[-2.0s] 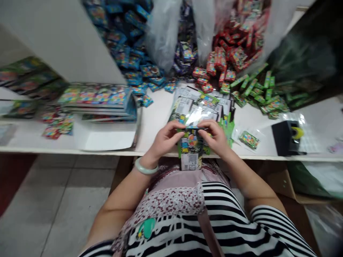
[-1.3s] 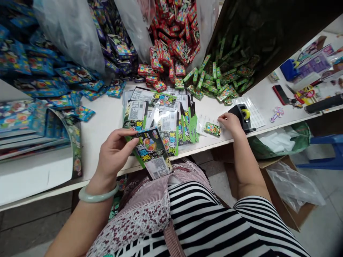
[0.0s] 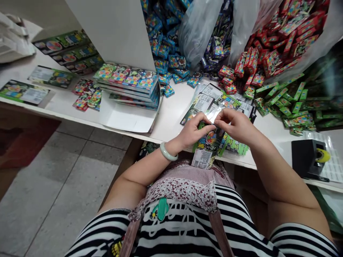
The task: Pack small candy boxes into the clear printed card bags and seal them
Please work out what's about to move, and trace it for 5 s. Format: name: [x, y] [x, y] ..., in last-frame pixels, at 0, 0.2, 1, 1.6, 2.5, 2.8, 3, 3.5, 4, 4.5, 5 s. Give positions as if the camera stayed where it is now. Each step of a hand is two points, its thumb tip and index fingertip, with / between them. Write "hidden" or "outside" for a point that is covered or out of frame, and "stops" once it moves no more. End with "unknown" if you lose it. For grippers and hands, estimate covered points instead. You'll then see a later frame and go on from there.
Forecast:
clear printed card bag: [207, 146] [207, 146] [135, 56] [124, 70] stops
clear printed card bag: hidden hidden [216, 138] [219, 133] [219, 140] [234, 131] [224, 133] [199, 147] [195, 148] [207, 167] [204, 191]
left hand: [215, 127]/[209, 125] [215, 126]/[209, 124] [116, 64]/[112, 50] [205, 132]/[207, 119] [211, 129]/[214, 122] [213, 126]/[221, 113] [205, 124]/[215, 115] [199, 129]/[203, 119] [191, 127]/[190, 108] [202, 147]/[201, 126] [210, 139]/[207, 134]
right hand: [215, 122]/[216, 123] [215, 122]/[217, 124] [216, 124]/[216, 122] [219, 120]/[224, 104] [221, 120]/[226, 122] [232, 122]/[225, 121] [223, 122]/[216, 121] [216, 127]/[217, 123] [203, 152]/[205, 140] [219, 148]/[225, 130] [231, 149]/[236, 153]

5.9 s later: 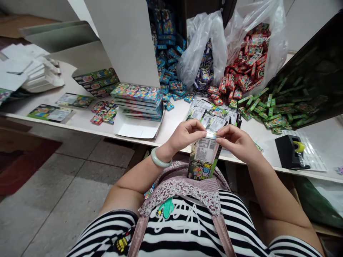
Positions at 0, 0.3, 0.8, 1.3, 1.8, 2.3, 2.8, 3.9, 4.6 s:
clear printed card bag: [204, 158] [200, 160] [196, 155] [195, 153] [199, 147] [200, 148] [202, 147] [199, 150] [186, 128]
left hand: [209, 134]/[204, 133] [204, 137]/[199, 137] [198, 131]/[195, 133] [194, 137]/[194, 133] [197, 132]/[196, 130] [196, 130]/[196, 129] [198, 130]/[198, 128] [205, 134]/[199, 132] [177, 115]/[175, 110]
right hand: [214, 139]/[218, 138] [210, 137]/[213, 140] [207, 133]/[207, 136] [207, 138]/[206, 137] [207, 132]/[206, 132] [258, 132]/[255, 129] [261, 139]/[260, 140] [201, 129]/[207, 131] [275, 118]/[284, 115]

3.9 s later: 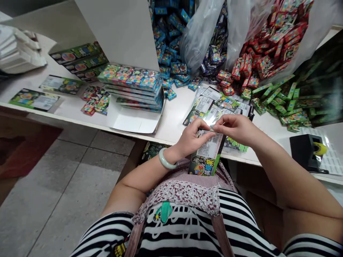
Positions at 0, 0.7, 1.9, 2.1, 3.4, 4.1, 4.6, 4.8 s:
clear printed card bag: [207, 153] [191, 123] [202, 130] [200, 126] [202, 129] [197, 123] stops
small green candy box: hidden [293, 119] [233, 125] [245, 120] [226, 132] hidden hidden hidden
small red candy box: hidden hidden hidden hidden hidden [245, 82] [244, 107] [237, 113]
left hand: [215, 134]/[208, 130] [181, 107]/[178, 101] [198, 140]/[208, 119] [199, 138]/[207, 113] [201, 143]/[207, 117] [199, 136]/[202, 108] [198, 136]/[200, 109] [197, 138]/[198, 110]
right hand: [210, 128]/[217, 130] [294, 113]/[306, 110] [230, 132]/[236, 116] [238, 130]/[244, 108] [226, 141]/[219, 120] [241, 83]/[251, 74] [248, 108]/[246, 108] [243, 117]/[241, 113]

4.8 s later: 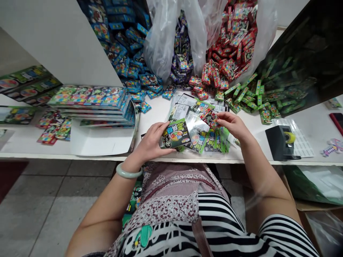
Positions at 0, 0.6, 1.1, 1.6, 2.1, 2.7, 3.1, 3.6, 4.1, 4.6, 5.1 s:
clear printed card bag: [169, 136] [168, 138] [171, 138] [174, 142] [178, 143] [174, 136] [168, 130] [165, 128] [167, 136] [171, 138] [172, 138]
small red candy box: [210, 119] [208, 126] [208, 129] [204, 141] [204, 141] hidden hidden hidden hidden hidden hidden
small purple candy box: hidden [182, 66] [182, 66] [182, 66] [182, 66] [182, 66] [179, 65] [188, 93] [204, 123] [197, 134] [186, 130]
left hand: [175, 151]/[170, 123] [176, 152]/[171, 125] [177, 153]/[173, 126] [178, 156]/[178, 127] [182, 159]/[183, 130] [179, 149]/[176, 121] [174, 143]/[167, 115] [171, 141]/[164, 114] [174, 148]/[171, 122] [174, 151]/[174, 125] [175, 151]/[173, 124]
right hand: [215, 122]/[214, 118] [207, 127]/[212, 118] [204, 136]/[210, 122] [210, 149]/[197, 139] [210, 149]/[196, 137] [200, 121]/[196, 117] [177, 72]/[181, 65] [191, 91]/[195, 94] [201, 128]/[204, 112] [205, 144]/[192, 129] [192, 139]/[185, 123]

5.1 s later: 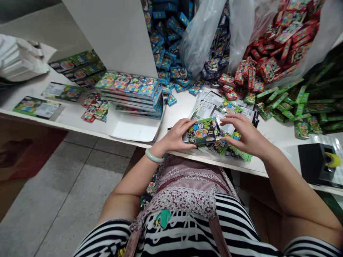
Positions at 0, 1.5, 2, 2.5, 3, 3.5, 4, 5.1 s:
clear printed card bag: [195, 133] [188, 137] [188, 137] [188, 137] [192, 135] [189, 132] [194, 134] [207, 135]
small blue candy box: [195, 89] [192, 93] [205, 101] [217, 117] [238, 124] [239, 131] [244, 131] hidden
left hand: [197, 147]/[199, 120] [199, 155]/[203, 135] unknown
right hand: [219, 140]/[214, 121] [192, 97]/[194, 86] [210, 91]/[199, 102] [214, 120]/[220, 102] [239, 122]/[242, 115] [241, 124]/[242, 116] [239, 144]/[237, 129] [224, 149]/[226, 130]

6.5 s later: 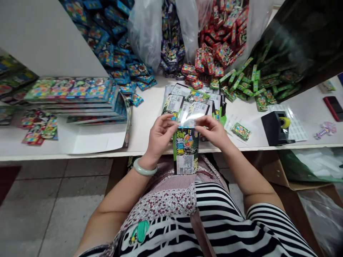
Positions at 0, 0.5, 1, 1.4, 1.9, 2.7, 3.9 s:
clear printed card bag: [186, 149] [185, 151] [181, 153] [183, 150] [185, 149] [186, 151] [0, 58]
left hand: [179, 125]/[176, 121] [181, 126]/[176, 127] [177, 136]/[177, 134] [175, 131]/[174, 130] [178, 130]/[177, 128] [182, 130]/[182, 132] outside
right hand: [194, 128]/[196, 123] [185, 128]/[193, 126] [191, 136]/[190, 135] [230, 121]/[226, 119] [242, 119]/[243, 120] [182, 131]/[188, 127] [185, 120]/[188, 121]

